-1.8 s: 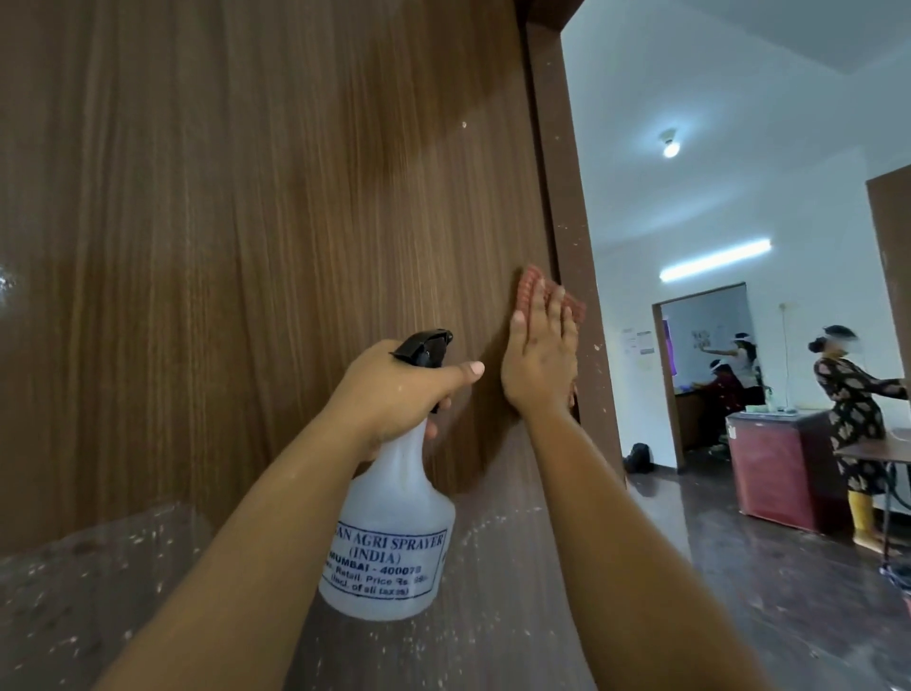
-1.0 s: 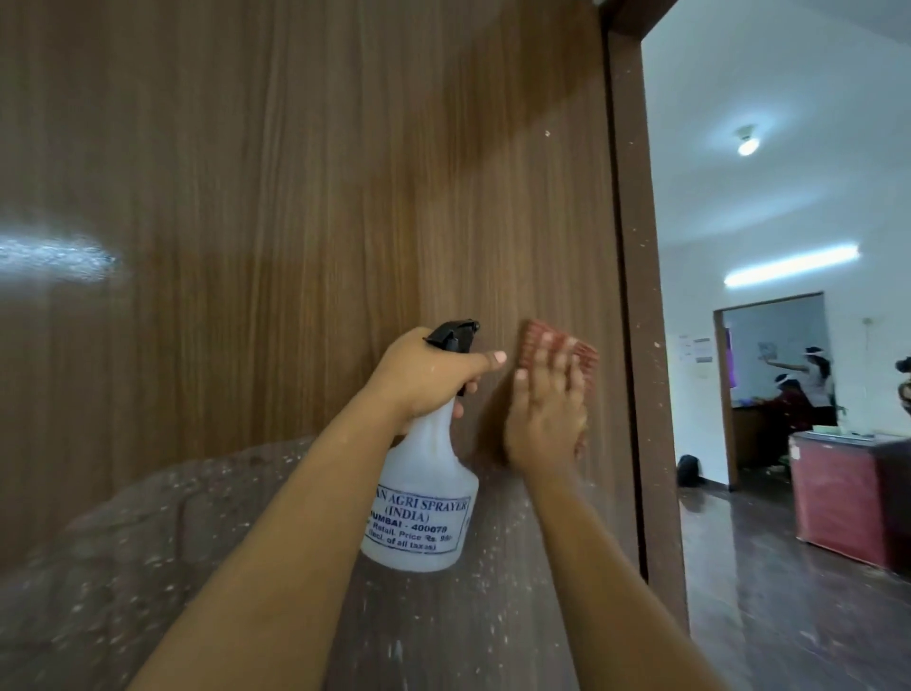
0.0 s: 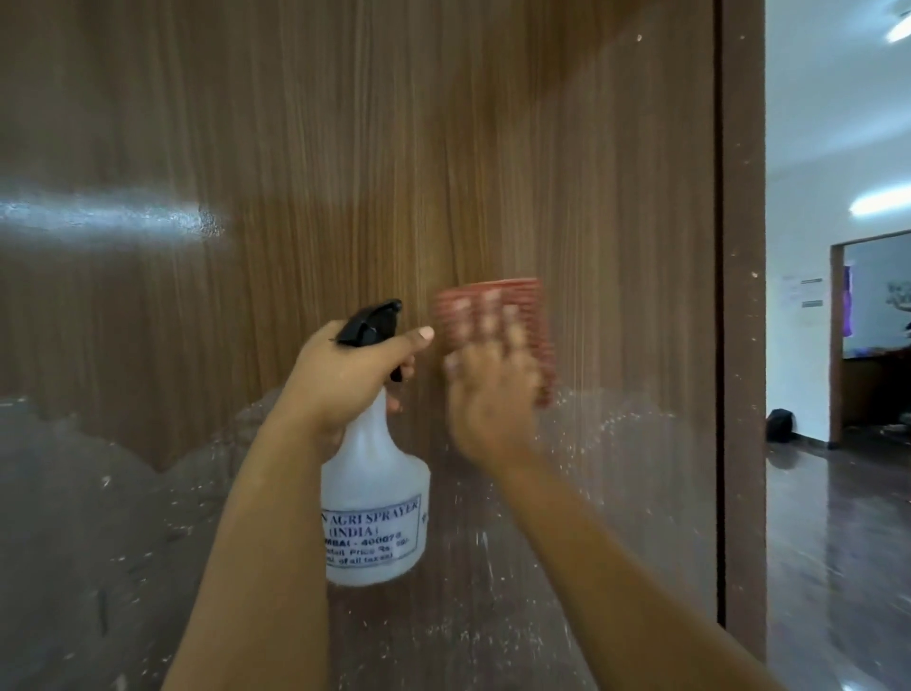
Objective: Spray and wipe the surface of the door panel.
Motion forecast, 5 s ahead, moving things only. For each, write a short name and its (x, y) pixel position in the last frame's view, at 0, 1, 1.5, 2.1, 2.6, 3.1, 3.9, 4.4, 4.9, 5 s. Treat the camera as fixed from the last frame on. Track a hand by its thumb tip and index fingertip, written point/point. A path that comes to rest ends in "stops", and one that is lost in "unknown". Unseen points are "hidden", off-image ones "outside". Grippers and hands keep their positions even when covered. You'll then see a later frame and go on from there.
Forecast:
white spray bottle with black trigger: (369, 480) (416, 523) (423, 577) (424, 561) (449, 581) (422, 619) (93, 658) outside outside outside
red checkered cloth: (495, 325) (573, 305) (587, 351) (550, 371) (543, 411) (660, 436) (294, 482) (397, 384) (137, 485) (233, 347)
left hand: (428, 329)/(414, 350) (470, 374)/(460, 396) (503, 440)/(483, 455) (492, 416)/(480, 430) (516, 441)/(503, 457) (491, 476)/(474, 495) (220, 477)/(232, 481) (87, 527)/(102, 531) outside outside
right hand: (454, 352)/(467, 301) (556, 341)/(563, 295) (575, 382)/(583, 334) (537, 412)/(537, 369) (538, 461)/(531, 414) (642, 433)/(677, 422) (259, 547)/(244, 494) (356, 400)/(395, 363) (161, 532)/(95, 504) (227, 398)/(210, 339)

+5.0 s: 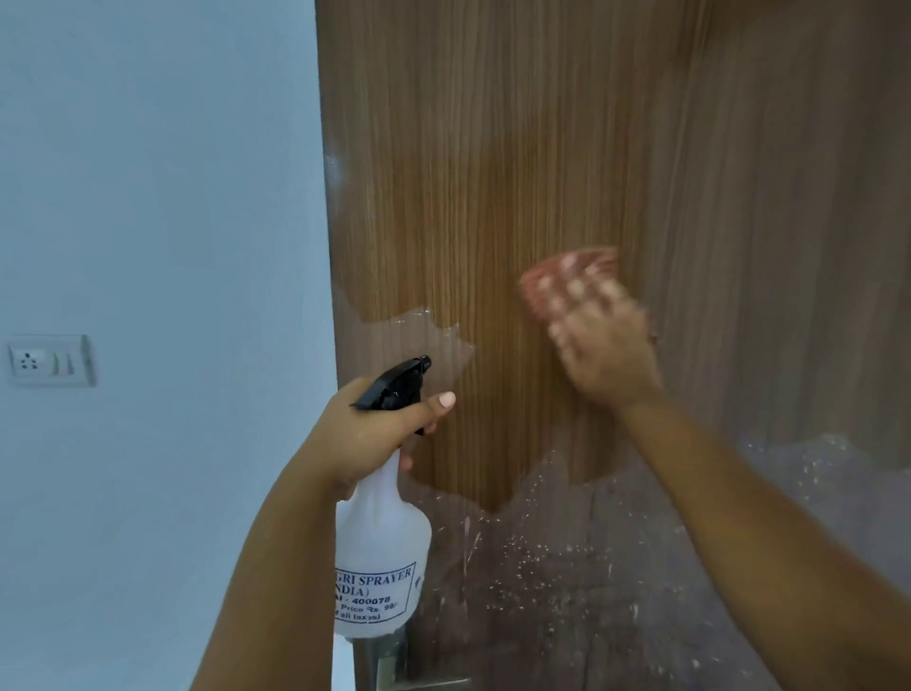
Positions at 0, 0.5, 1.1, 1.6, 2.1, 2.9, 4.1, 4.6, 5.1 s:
white spray bottle with black trigger: (379, 531) (305, 601) (257, 595) (256, 613) outside (410, 630) (713, 616) (800, 589) (816, 568)
red checkered cloth: (569, 282) (485, 307) (349, 325) (381, 425) (635, 385) (713, 415) outside (796, 481) (908, 496)
left hand: (449, 392)/(429, 417) (385, 440)/(359, 465) (332, 429)/(317, 453) (339, 454)/(331, 467) (452, 580)/(426, 582) (494, 531)/(474, 540) (785, 532)/(744, 545) (850, 499)/(815, 511) (878, 490)/(845, 496)
right hand: (557, 323)/(550, 274) (474, 349)/(463, 301) (367, 365)/(312, 340) (382, 486)/(336, 451) (605, 393)/(635, 362) (692, 430)/(723, 404) outside (754, 522)/(767, 475) (889, 505)/outside

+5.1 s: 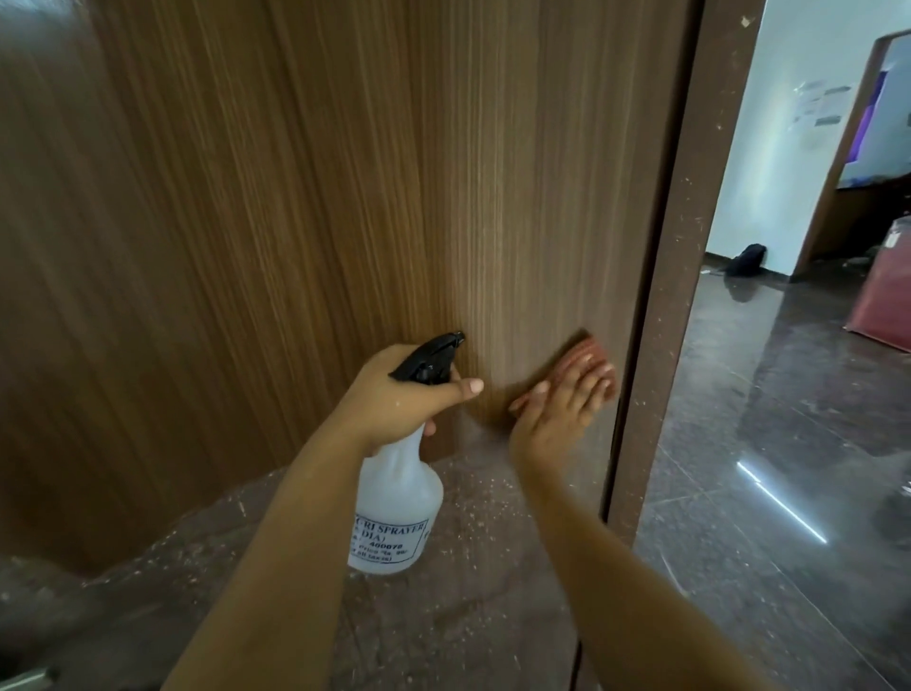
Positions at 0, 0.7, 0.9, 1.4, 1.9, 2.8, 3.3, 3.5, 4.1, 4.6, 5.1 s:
white spray bottle with black trigger: (396, 484) (409, 505) (416, 538) (403, 580) (383, 583) (252, 673) outside outside outside outside outside
red checkered cloth: (574, 368) (560, 355) (599, 290) (542, 426) (593, 447) (369, 486) (297, 548) (245, 441) (202, 609) (94, 592) outside
left hand: (481, 380)/(458, 390) (491, 412)/(471, 418) (497, 446)/(471, 455) (471, 482)/(447, 495) (453, 485)/(434, 497) (328, 540)/(310, 547) (231, 584)/(224, 578) (171, 597)/(158, 604) (29, 652)/(26, 640) outside outside
right hand: (550, 381)/(586, 359) (528, 363)/(571, 336) (580, 307)/(612, 271) (516, 437)/(555, 417) (579, 445)/(615, 447) (369, 544)/(328, 512) (307, 596)/(252, 582) (249, 495)/(217, 448) (246, 652)/(156, 644) (131, 631)/(45, 641) outside

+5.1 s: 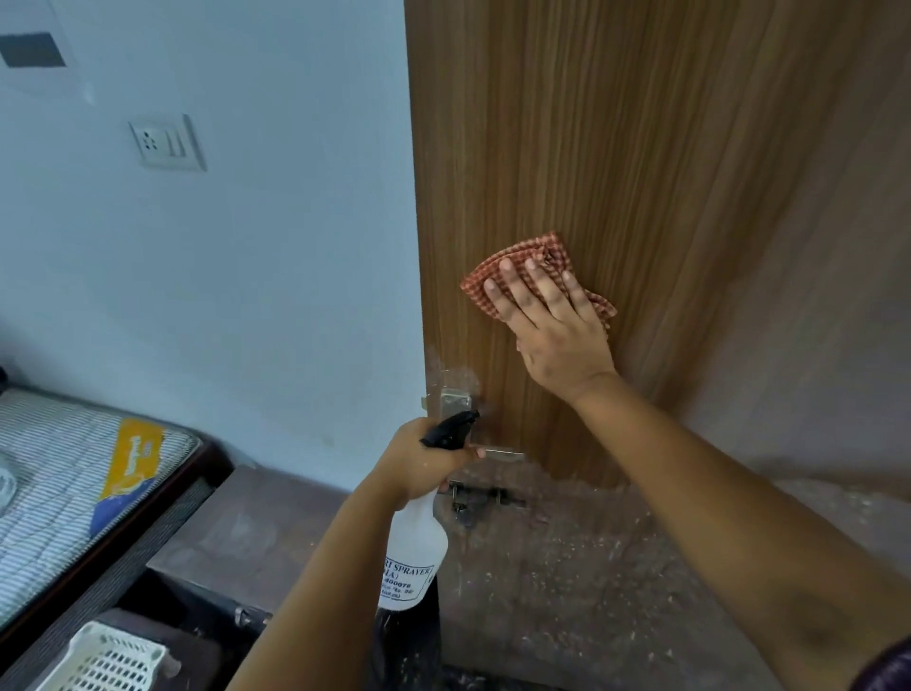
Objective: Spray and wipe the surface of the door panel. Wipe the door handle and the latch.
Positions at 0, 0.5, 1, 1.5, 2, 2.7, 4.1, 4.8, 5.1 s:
white spray bottle with black trigger: (413, 534) (372, 513) (366, 522) (350, 543) (337, 545) (388, 558) (360, 577) (475, 558) (471, 537)
red checkered cloth: (530, 276) (483, 366) (453, 364) (441, 371) (444, 355) (519, 407) (428, 456) (697, 481) (586, 470)
left hand: (480, 448)/(460, 450) (426, 424)/(415, 432) (420, 425)/(407, 437) (400, 442)/(385, 454) (397, 449)/(382, 459) (455, 477)/(441, 479) (423, 494)/(408, 499) (546, 499)/(534, 498) (540, 480)/(536, 474)
right hand: (521, 323)/(497, 276) (497, 412)/(454, 376) (445, 412)/(413, 398) (437, 426)/(430, 420) (438, 404)/(428, 402) (525, 454)/(491, 415) (440, 500)/(417, 468) (673, 468)/(705, 467) (568, 453)/(621, 460)

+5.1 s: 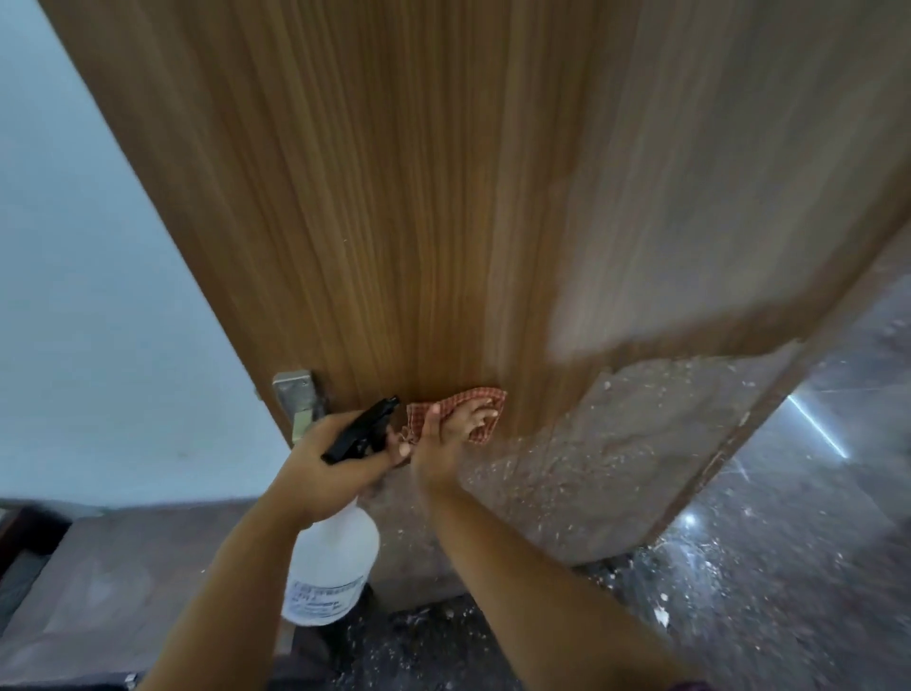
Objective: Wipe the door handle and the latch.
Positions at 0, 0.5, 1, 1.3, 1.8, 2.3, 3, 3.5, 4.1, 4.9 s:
white spray bottle with black trigger: (335, 541) (413, 503) (527, 471) (553, 460) (573, 422) (597, 405) (644, 411) (659, 410) (648, 419) (511, 469)
red checkered cloth: (457, 413) (559, 420) (671, 438) (659, 426) (674, 335) (703, 338) (734, 374) (752, 356) (709, 389) (597, 427)
left hand: (402, 449)/(396, 444) (495, 428)/(476, 429) (606, 417)/(579, 419) (630, 416)/(607, 414) (648, 366)/(630, 367) (672, 355)/(651, 359) (719, 370)/(696, 369) (735, 375)/(716, 375) (713, 384)/(699, 380) (575, 416)/(558, 419)
right hand: (435, 402)/(488, 393) (556, 417)/(587, 401) (707, 431)/(686, 440) (679, 433)/(666, 423) (659, 340)/(691, 329) (694, 334)/(735, 340) (758, 351)/(753, 373) (748, 350)/(772, 361) (710, 372)/(722, 390) (621, 408)/(613, 432)

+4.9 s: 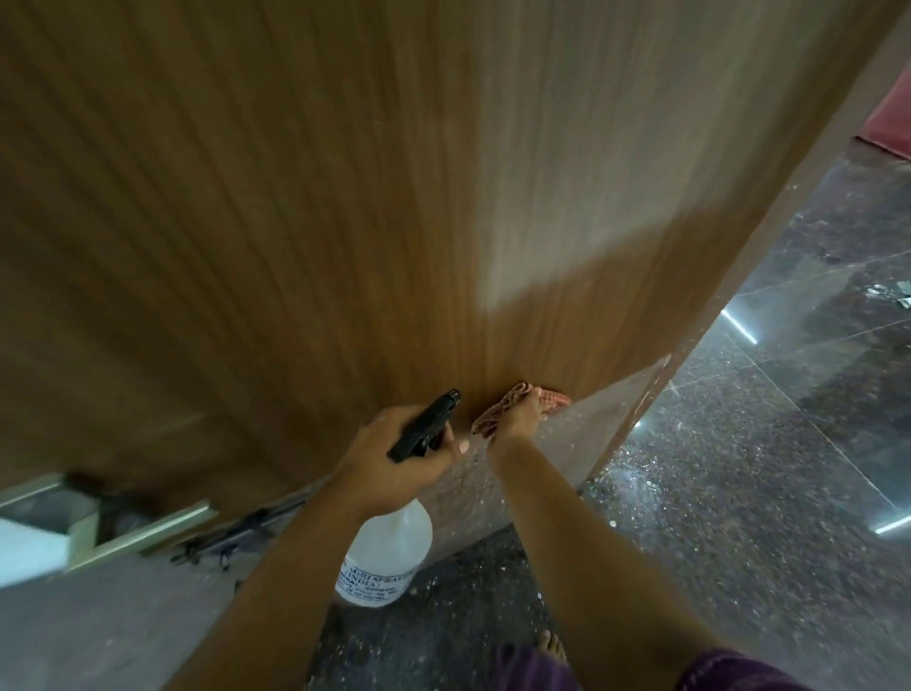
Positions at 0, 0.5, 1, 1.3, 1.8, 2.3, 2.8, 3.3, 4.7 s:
white spray bottle with black trigger: (390, 527) outside outside outside outside outside outside outside outside
red checkered cloth: (518, 403) (324, 487) (365, 464) (306, 488) (340, 525) (246, 561) (286, 533) (313, 515) (253, 621)
left hand: (464, 440)/(446, 445) (213, 593)/(204, 583) (146, 652)/(129, 656) (156, 661)/(144, 655) (179, 635)/(144, 655) (99, 670)/(98, 675) (132, 661)/(122, 672) (113, 685)/outside (132, 681)/outside
right hand: (539, 383)/(537, 402) (329, 473)/(314, 478) (399, 457)/(370, 464) (323, 480)/(305, 475) (360, 493)/(354, 501) (231, 588)/(249, 534) (280, 593)/(267, 533) (300, 544)/(315, 491) (255, 626)/(269, 571)

